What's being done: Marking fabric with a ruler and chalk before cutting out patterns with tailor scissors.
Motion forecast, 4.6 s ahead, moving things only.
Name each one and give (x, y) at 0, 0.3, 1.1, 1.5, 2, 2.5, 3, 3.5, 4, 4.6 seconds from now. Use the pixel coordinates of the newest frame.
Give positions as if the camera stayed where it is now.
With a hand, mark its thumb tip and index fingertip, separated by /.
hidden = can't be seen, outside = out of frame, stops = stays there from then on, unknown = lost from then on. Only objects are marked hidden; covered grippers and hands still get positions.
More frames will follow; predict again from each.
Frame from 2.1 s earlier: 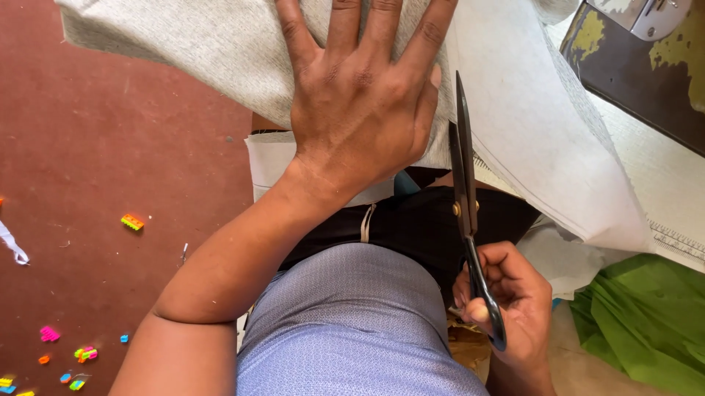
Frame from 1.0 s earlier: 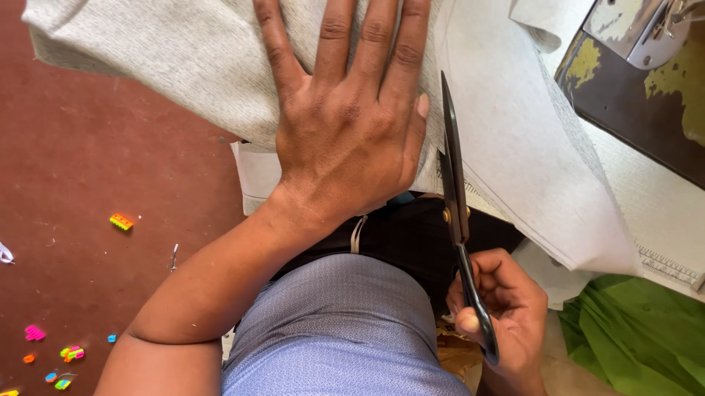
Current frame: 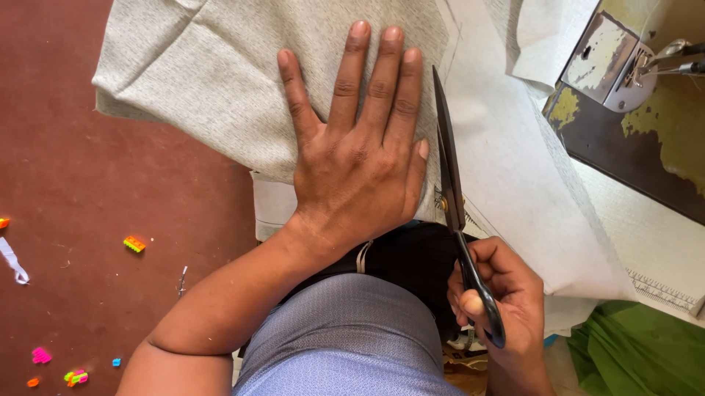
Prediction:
black tailor scissors: (453, 205) (453, 201) (449, 188) (447, 183) (484, 272) (541, 309) (527, 285) (449, 306) (427, 259) (421, 238)
large light grey fabric: (237, 82) (231, 89) (237, 91) (238, 82) (260, 23) (251, 37) (340, 73) (256, 81) (259, 72) (268, 49)
white collar pattern piece: (518, 171) (518, 171) (518, 171) (518, 171) (518, 171) (454, 194) (457, 205) (448, 186) (448, 184) (448, 170)
left hand: (426, 138)/(417, 50) (423, 141)/(414, 47) (418, 141)/(406, 50) (423, 141)/(411, 48) (415, 145)/(425, 54) (460, 95)/(476, 2) (441, 142)/(501, 120) (389, 212)/(456, 131) (380, 209)/(479, 119) (380, 215)/(478, 82)
right hand: (464, 298)/(461, 275) (456, 295)/(460, 273) (454, 279)/(455, 261) (455, 273)/(451, 256) (503, 373)/(491, 336) outside/(517, 350) outside/(504, 323) outside/(466, 367) (418, 348)/(437, 334) (402, 318)/(428, 309)

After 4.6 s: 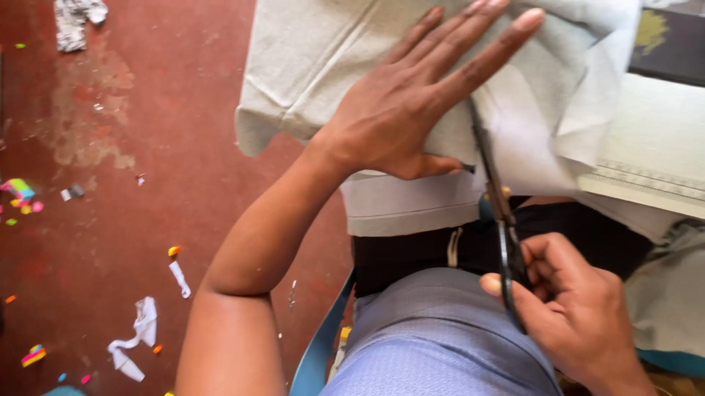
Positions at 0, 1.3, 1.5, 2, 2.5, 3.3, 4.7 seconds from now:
black tailor scissors: (498, 200) (651, 317) (622, 277) (612, 239) (610, 204) (621, 177) (639, 141)
large light grey fabric: (342, 55) (364, 72) (362, 77) (341, 84) (332, 85) (343, 86) (325, 107)
white collar pattern piece: (518, 132) (502, 149) (499, 148) (505, 150) (507, 145) (510, 151) (516, 154)
left hand: (452, 183)/(517, 28) (521, 123)/(498, 53) (520, 123)/(503, 51) (515, 126)/(500, 50) (513, 128)/(508, 22) (505, 158)/(546, 46) (491, 171)/(556, 48)
right hand: (488, 279)/(516, 271) outside (619, 367)/(673, 345) (618, 336)/(652, 314) (630, 301)/(665, 284) (668, 268)/(692, 244) outside

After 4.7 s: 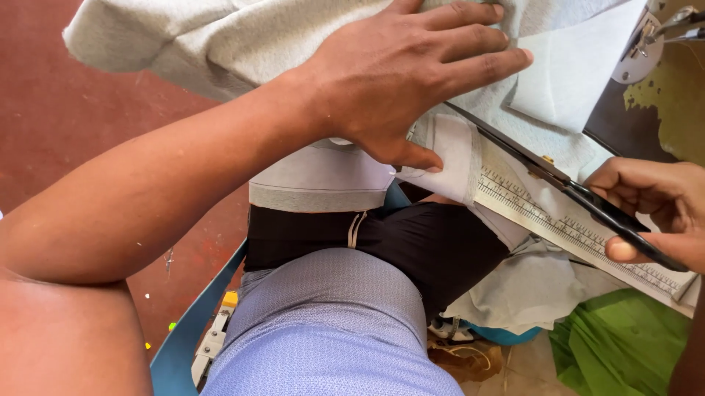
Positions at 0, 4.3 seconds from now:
black tailor scissors: (545, 168) outside
left hand: (426, 168)/(524, 58) outside
right hand: (599, 251)/(587, 214) (567, 378)/(594, 362)

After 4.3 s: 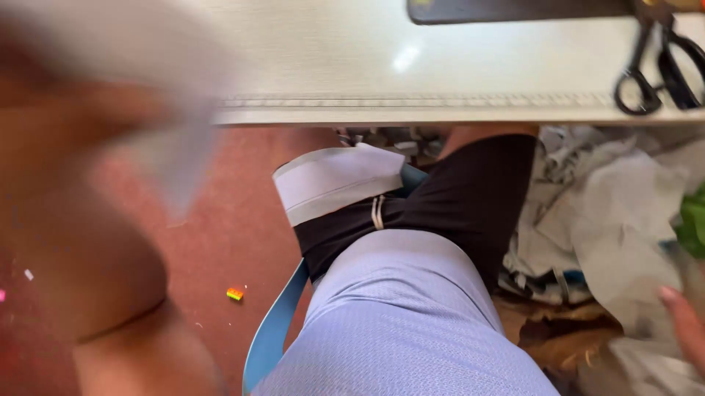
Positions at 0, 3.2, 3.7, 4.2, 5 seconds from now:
black tailor scissors: (654, 33) (678, 93) (470, 182) (450, 157) (458, 164)
white collar pattern piece: (165, 72) hidden hidden (381, 67) (379, 62)
right hand: (642, 267)/(669, 239) (682, 138)/(681, 139) (515, 243)/(500, 241) (467, 231)/(477, 215) (471, 241)/(486, 220)

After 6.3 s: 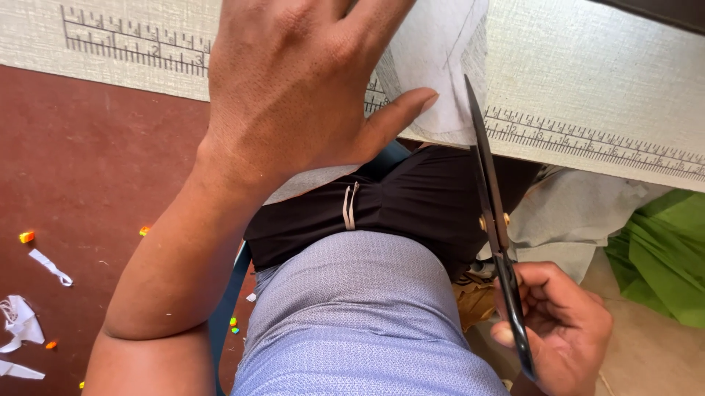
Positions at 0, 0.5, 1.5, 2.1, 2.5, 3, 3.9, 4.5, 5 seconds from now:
black tailor scissors: (495, 221) (490, 198) (488, 193) (491, 195) (492, 195) (491, 193) (481, 193) (479, 155) (483, 181)
white collar pattern piece: (436, 55) (440, 51) (441, 11) (442, 11) (443, 16) (442, 16) outside outside outside
left hand: (425, 94)/outside (432, 97)/outside (437, 109)/outside (440, 103)/outside (441, 102)/outside (442, 104)/outside (420, 96)/(407, 28) (413, 69)/(422, 24) (424, 95)/(417, 44)
right hand: (490, 325)/(498, 289) (480, 302)/(490, 270) (473, 299)/(485, 270) (470, 296)/(487, 272) (476, 300)/(488, 269) (471, 294)/(487, 269) (512, 298)/(480, 263) (500, 245)/(484, 236) (515, 282)/(486, 250)

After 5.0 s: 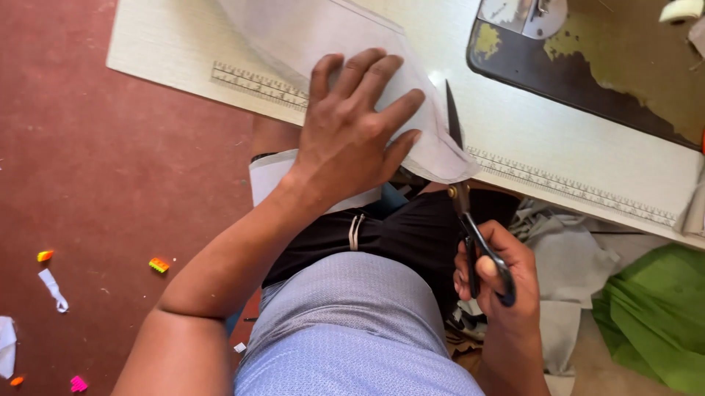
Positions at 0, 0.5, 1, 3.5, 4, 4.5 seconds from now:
black tailor scissors: (459, 194) (462, 193) (456, 195) hidden hidden (552, 194)
white collar pattern piece: (347, 44) (354, 55) (350, 62) (297, 18) (300, 23) (350, 28)
left hand: (419, 127)/(415, 97) (417, 137)/(410, 100) (414, 138)/(403, 104) (409, 121)/(425, 90) (416, 129)/(437, 105) (418, 135)/(432, 86)
right hand: (482, 262)/(465, 252) (461, 264)/(473, 258) (450, 267)/(458, 255) unknown

